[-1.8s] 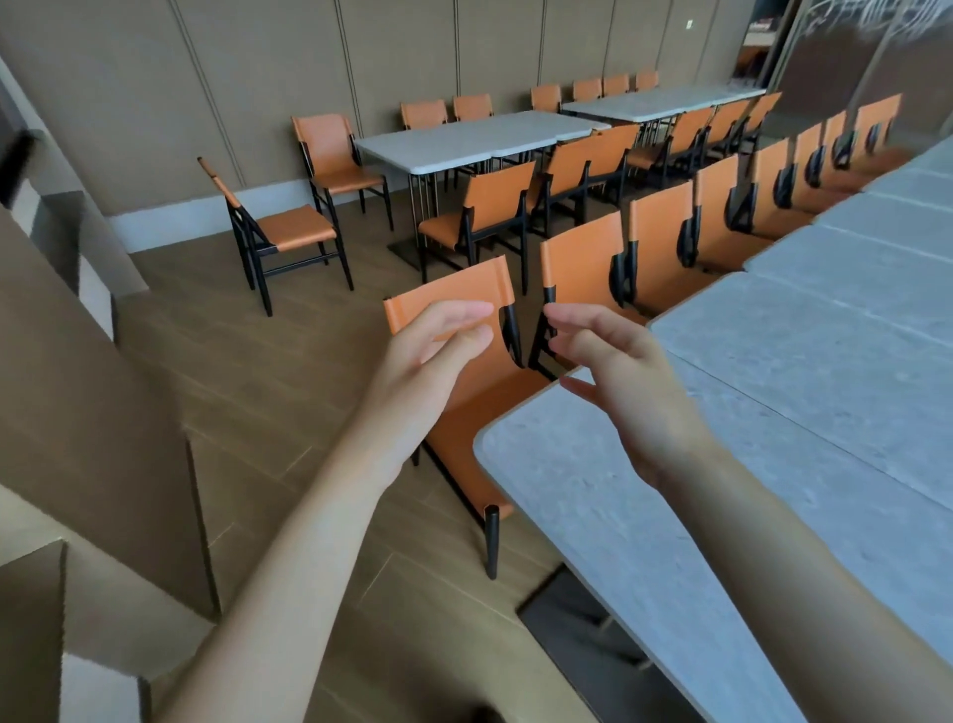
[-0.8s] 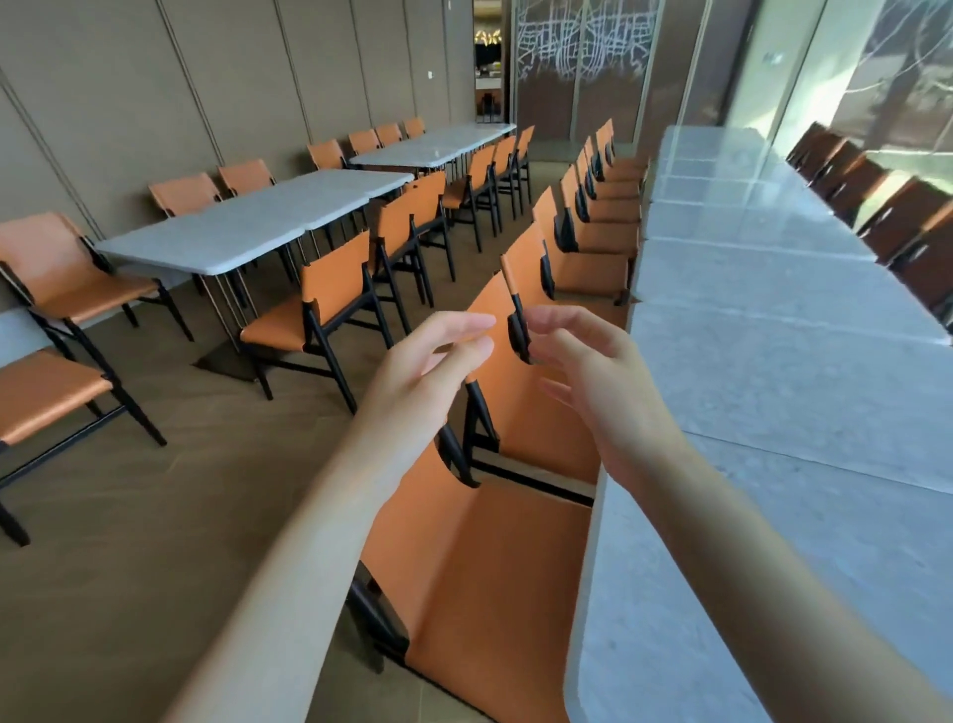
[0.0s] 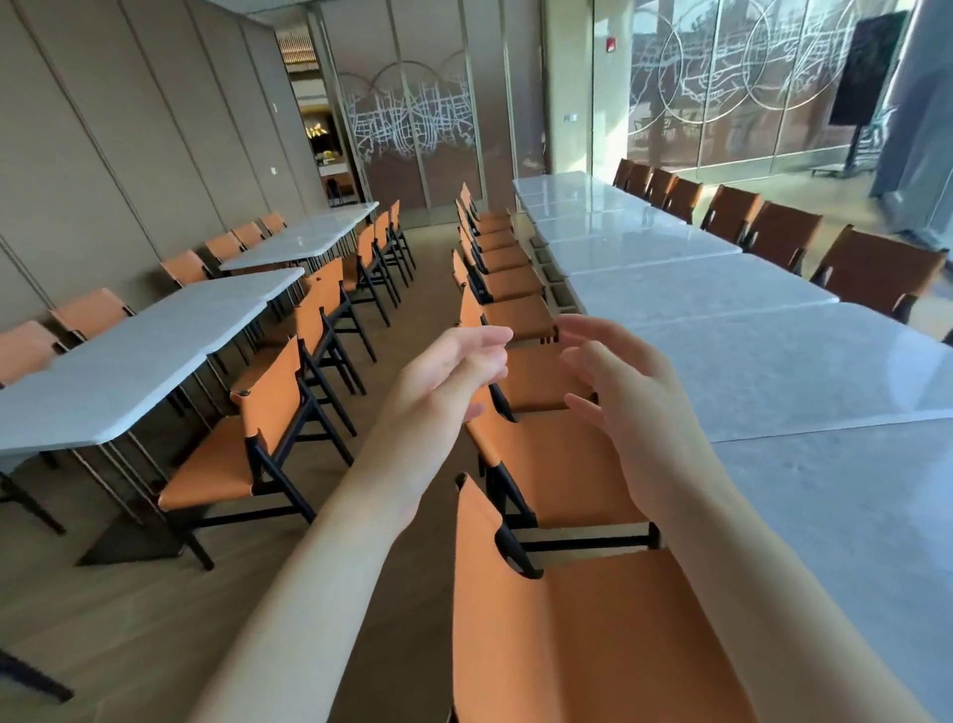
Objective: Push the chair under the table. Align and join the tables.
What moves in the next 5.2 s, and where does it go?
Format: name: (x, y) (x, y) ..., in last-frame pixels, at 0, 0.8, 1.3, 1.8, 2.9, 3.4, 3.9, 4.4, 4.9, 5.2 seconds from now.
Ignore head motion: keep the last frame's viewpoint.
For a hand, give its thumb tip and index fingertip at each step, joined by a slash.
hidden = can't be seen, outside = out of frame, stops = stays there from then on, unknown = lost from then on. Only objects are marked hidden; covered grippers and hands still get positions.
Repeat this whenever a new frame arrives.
left hand: (494, 350)/(523, 335) (438, 222)/(465, 219) (411, 231)/(436, 228) (445, 276)/(468, 278) unknown
right hand: (568, 347)/(550, 308) (474, 237)/(474, 206) (469, 255)/(479, 231) (499, 309)/(512, 288) (701, 445)/(717, 436) (695, 432)/(709, 421) (695, 432)/(714, 421) (703, 440)/(718, 429) (608, 368)/(626, 364) (536, 315)/(547, 300)

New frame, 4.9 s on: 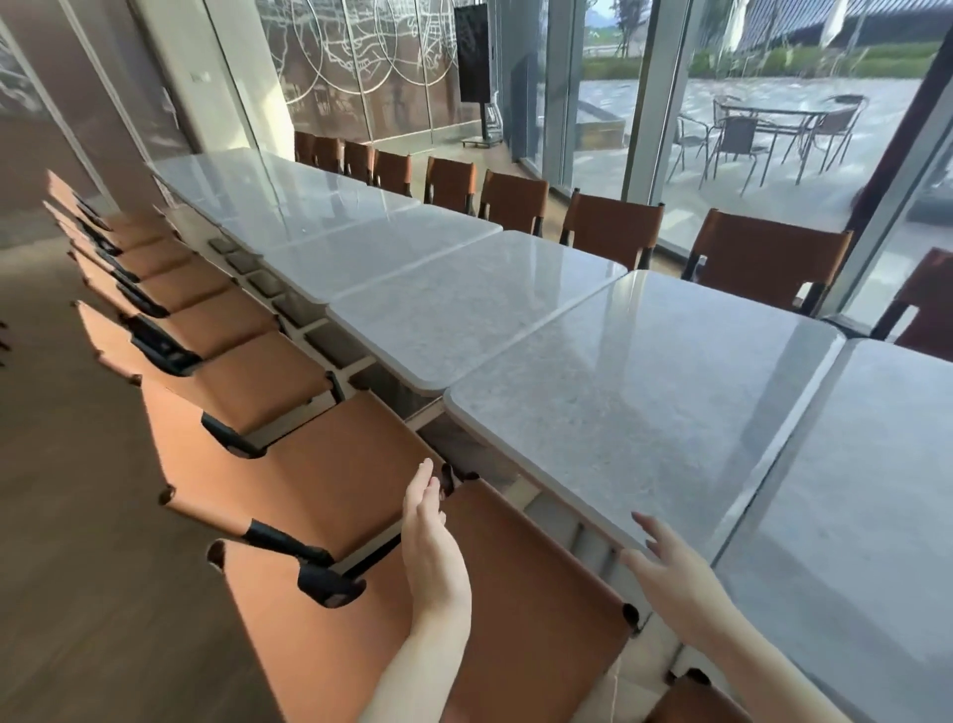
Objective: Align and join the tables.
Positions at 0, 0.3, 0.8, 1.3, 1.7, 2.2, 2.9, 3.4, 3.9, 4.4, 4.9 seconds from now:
grey marble-top table: (864, 514) (864, 514) (864, 514) (864, 514) (864, 514) (864, 514) (864, 514) (864, 514) (864, 514) outside outside
left hand: (426, 492)/(430, 453) (269, 507)/(318, 450) outside/(775, 646) unknown
right hand: (626, 547)/(630, 508) (484, 551)/(487, 489) outside unknown

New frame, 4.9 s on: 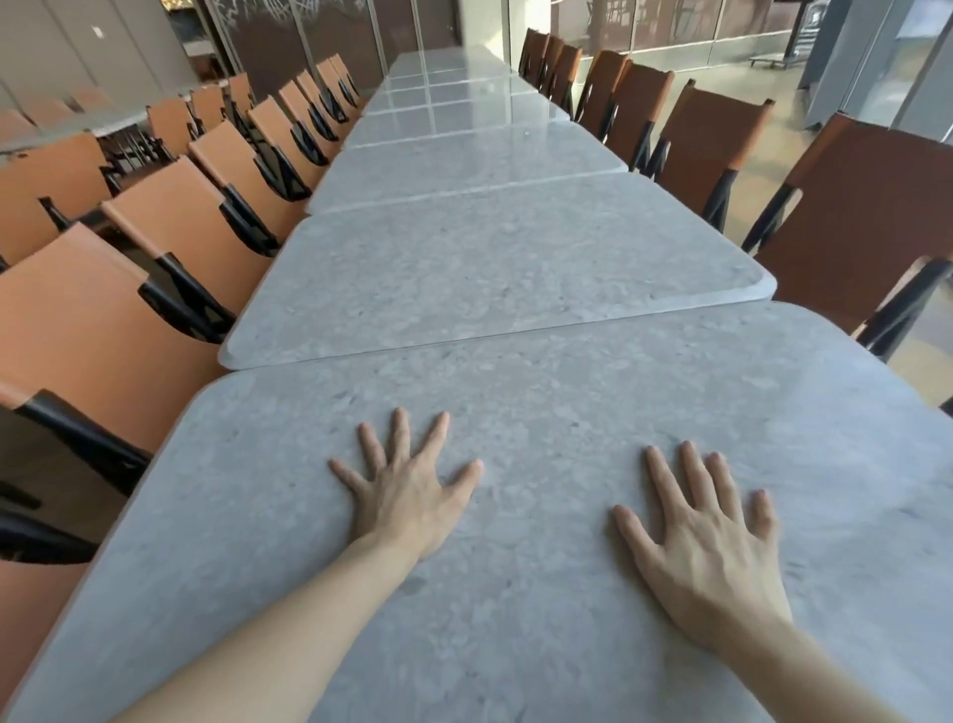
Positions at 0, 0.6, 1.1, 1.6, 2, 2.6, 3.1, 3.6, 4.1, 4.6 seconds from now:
grey marble-top table: (521, 522) (518, 544) (502, 553) (526, 547) (526, 547) (526, 547) (526, 547) (526, 547) (526, 547) hidden
left hand: (475, 458)/(439, 406) (473, 464)/(435, 411) (449, 510)/(426, 473) outside unknown
right hand: (626, 504)/(656, 440) (618, 503)/(653, 444) (626, 524)/(659, 469) outside unknown

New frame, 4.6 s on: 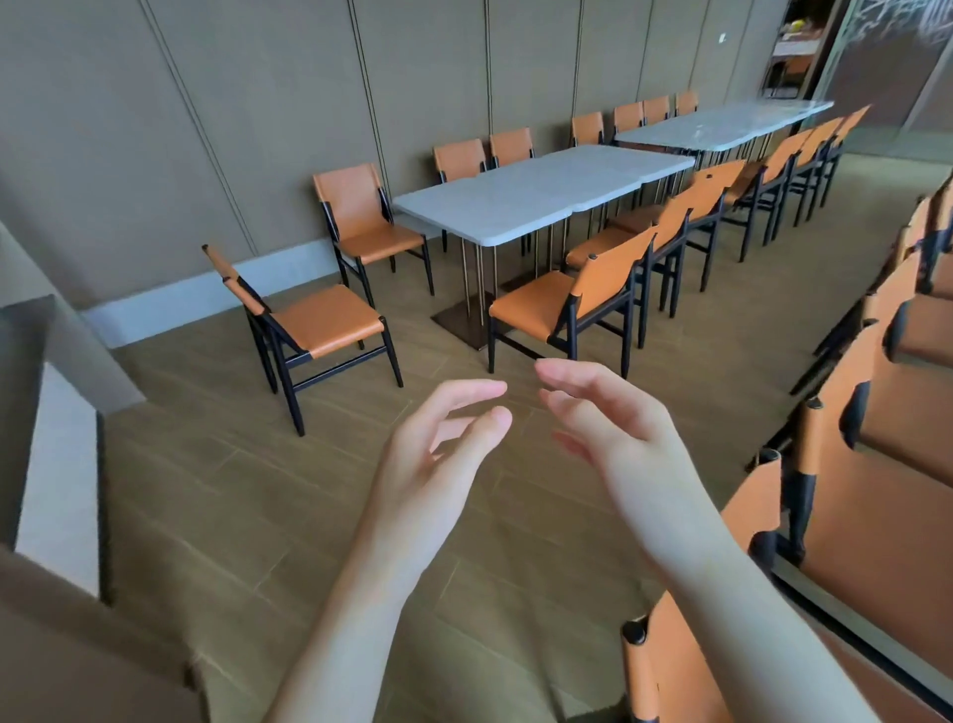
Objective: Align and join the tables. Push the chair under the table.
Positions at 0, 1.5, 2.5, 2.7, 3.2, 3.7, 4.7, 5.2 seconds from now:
left hand: (504, 417)/(515, 386) (366, 196)/(379, 190) (460, 147)/(467, 143) (469, 149)/(476, 146) (468, 144)/(472, 139) (466, 145)/(470, 141) (345, 171)/(347, 165) (248, 221)/(250, 222)
right hand: (554, 396)/(533, 368) (392, 196)/(383, 185) (477, 149)/(469, 143) (481, 153)/(474, 148) (477, 143)/(470, 140) (472, 143)/(465, 139) (351, 164)/(347, 163) (257, 211)/(250, 211)

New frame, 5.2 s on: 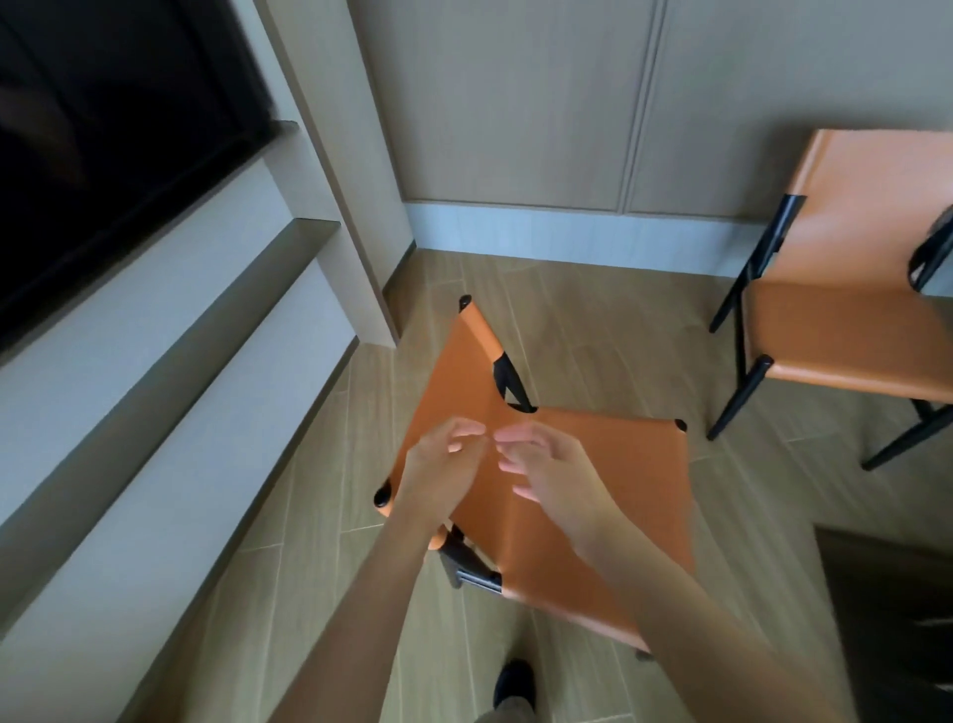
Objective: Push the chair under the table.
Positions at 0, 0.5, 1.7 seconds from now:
orange chair with black frame: (543, 514) (543, 514) (634, 495)
left hand: (484, 431)/(493, 427) (426, 420)/(408, 398) (589, 440)/(578, 447)
right hand: (510, 447)/(490, 437) (464, 408)/(455, 398) (575, 476)/(566, 480)

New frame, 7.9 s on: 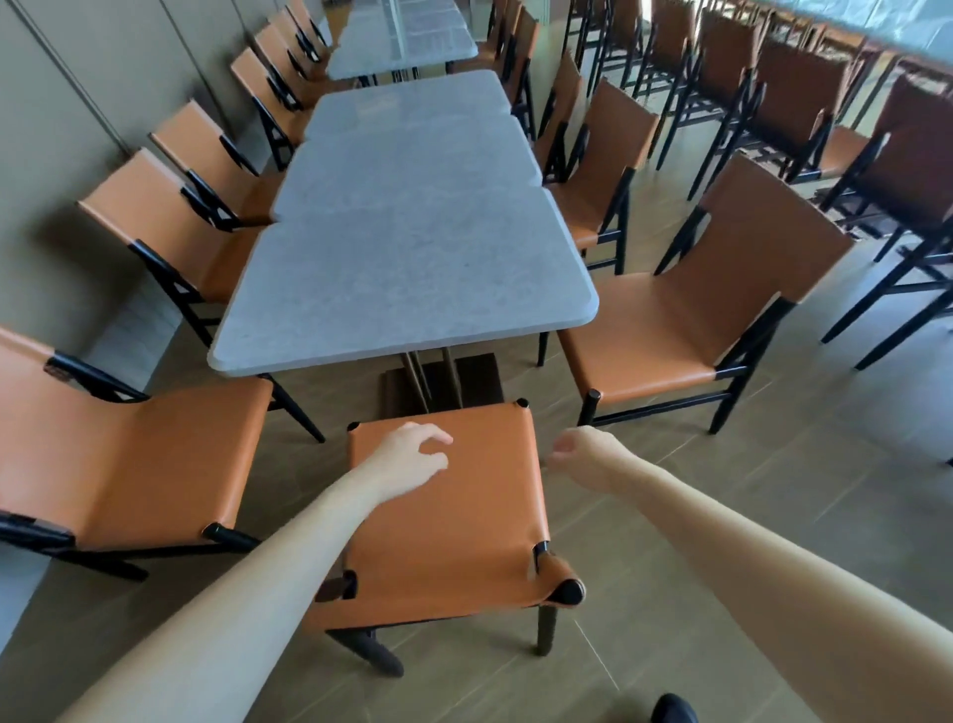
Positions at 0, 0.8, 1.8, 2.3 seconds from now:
left hand: (447, 460)/(457, 444) (908, 116)/(920, 105) outside (820, 42)/(826, 34)
right hand: (550, 463)/(561, 471) outside outside (864, 2)/outside

